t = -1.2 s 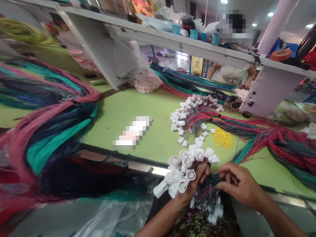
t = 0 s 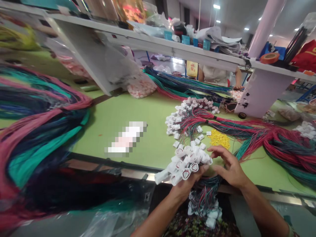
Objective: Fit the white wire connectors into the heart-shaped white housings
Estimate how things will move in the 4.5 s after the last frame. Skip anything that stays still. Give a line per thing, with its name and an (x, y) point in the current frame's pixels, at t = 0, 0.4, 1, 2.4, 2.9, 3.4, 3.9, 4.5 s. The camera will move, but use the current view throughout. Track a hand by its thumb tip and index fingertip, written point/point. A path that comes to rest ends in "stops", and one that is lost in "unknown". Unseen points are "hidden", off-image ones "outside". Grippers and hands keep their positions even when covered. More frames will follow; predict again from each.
bunch of white wired connectors: (187, 161) (186, 173) (183, 171) (179, 168) stops
white wired connector: hidden hidden (210, 169) (206, 164) stops
left hand: (208, 164)/(203, 166) (208, 174)/(202, 170) (211, 170)/(206, 167) (208, 167)/(203, 167) (207, 165)/(204, 168) (208, 166)/(202, 167) stops
right hand: (211, 168)/(209, 150) (193, 188)/(192, 147) (225, 155)/(220, 155) (218, 156)/(218, 158) (213, 165)/(211, 165) (213, 165)/(211, 165) (214, 165)/(210, 163) (214, 164)/(214, 163)

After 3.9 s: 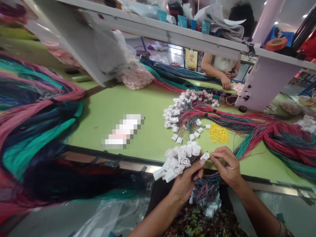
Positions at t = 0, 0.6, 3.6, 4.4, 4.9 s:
bunch of white wired connectors: (178, 161) (178, 162) (181, 171) (177, 165) (176, 164)
white wired connector: hidden hidden (213, 171) (205, 162) (204, 160)
left hand: (207, 159)/(203, 162) (207, 161)/(204, 159) (211, 175)/(211, 167) (205, 164)/(204, 159) (205, 163)/(204, 158)
right hand: (213, 159)/(210, 156) (213, 157)/(213, 157) (217, 172)/(213, 166) (227, 145)/(219, 145) (223, 146)/(220, 147)

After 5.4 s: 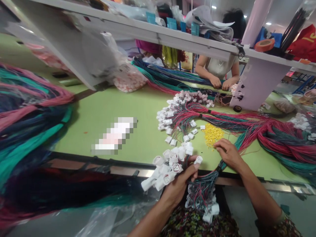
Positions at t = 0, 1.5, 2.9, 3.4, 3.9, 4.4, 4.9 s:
bunch of white wired connectors: (169, 167) (170, 171) (175, 172) (172, 165) (173, 171) (172, 167) (167, 163)
white wired connector: (198, 161) (201, 160) (205, 162) hidden hidden hidden hidden
left hand: (199, 163)/(197, 158) (202, 162)/(202, 159) (205, 168)/(203, 161) (192, 154)/(204, 156) (203, 162)/(204, 165) (202, 160)/(200, 150) (198, 155)/(198, 158)
right hand: (217, 147)/(213, 148) (208, 160)/(206, 161) (204, 167)/(204, 160) (213, 217)/(215, 217) (202, 153)/(201, 147) (206, 151)/(209, 153) (204, 159)/(204, 148)

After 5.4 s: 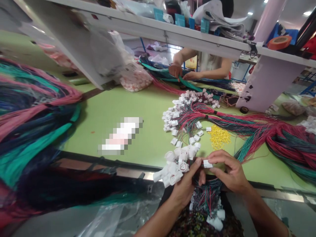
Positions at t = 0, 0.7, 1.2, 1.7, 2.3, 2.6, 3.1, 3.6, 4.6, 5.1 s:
bunch of white wired connectors: (176, 165) (178, 168) (177, 167) (177, 166) (178, 166) (175, 172) (176, 180) (176, 182) (175, 173) (181, 184)
white wired connector: (208, 164) (212, 172) (207, 161) (207, 161) (207, 161) (209, 164) (209, 166) (209, 168) hidden hidden
left hand: (202, 157)/(207, 165) (211, 174)/(212, 166) (208, 163)/(206, 159) (207, 162)/(208, 160) (207, 163)/(207, 160) (209, 167)/(208, 162) (209, 170)/(209, 165) (210, 171)/(211, 166) (198, 159)/(207, 159) (208, 165)/(214, 173)
right hand: (211, 169)/(208, 164) (213, 176)/(210, 169) (226, 154)/(224, 154) (223, 153)/(219, 155) (218, 156)/(216, 157) (216, 160)/(215, 162) (217, 168)/(212, 169) (215, 167)/(214, 169) (231, 225)/(230, 224) (214, 160)/(211, 153)

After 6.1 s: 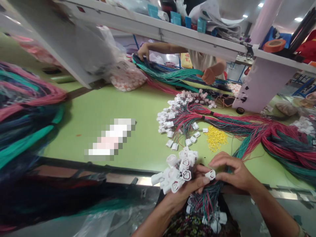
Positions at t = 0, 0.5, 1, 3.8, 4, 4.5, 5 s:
bunch of white wired connectors: (177, 171) (175, 171) (174, 171) (174, 187) (176, 179) (175, 177) (174, 192)
white wired connector: (210, 175) (208, 170) (207, 168) (209, 173) (210, 170) hidden hidden
left hand: (210, 177)/(210, 174) (208, 172)/(207, 169) (207, 170)/(206, 168) (211, 177)/(212, 172) (210, 175)/(208, 167) (201, 169)/(210, 167) (206, 180)/(211, 170)
right hand: (216, 171)/(212, 165) (223, 154)/(220, 156) (217, 158)/(218, 160) (211, 173)/(210, 168) (211, 173)/(209, 166) (217, 224)/(217, 220) (212, 173)/(209, 165)

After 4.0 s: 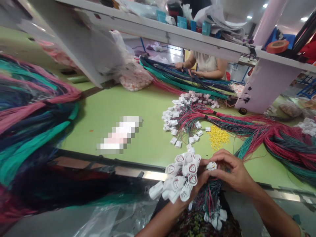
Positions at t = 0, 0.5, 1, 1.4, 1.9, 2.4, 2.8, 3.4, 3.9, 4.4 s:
bunch of white wired connectors: (179, 174) (178, 172) (177, 186) (180, 176) (178, 170) (176, 170) (176, 170) (174, 176) (177, 187) (178, 189)
white wired connector: hidden hidden (213, 163) (214, 183) (210, 166) (208, 166) (208, 164) (207, 165) (210, 169) (210, 170)
left hand: (211, 171)/(210, 164) (203, 165)/(212, 164) (208, 176)/(212, 167) (211, 187)/(214, 181) (209, 168)/(208, 166) (209, 167)/(207, 165) (208, 166)/(208, 164) (208, 167)/(208, 163) (210, 172)/(209, 167) (211, 172)/(212, 169)
right hand: (213, 169)/(211, 163) (218, 219)/(218, 216) (214, 169)/(211, 162) (219, 188)/(213, 181) (223, 151)/(219, 152) (219, 155)/(216, 157) (217, 160)/(215, 159) (214, 157)/(213, 159) (218, 171)/(211, 170) (218, 171)/(211, 172)

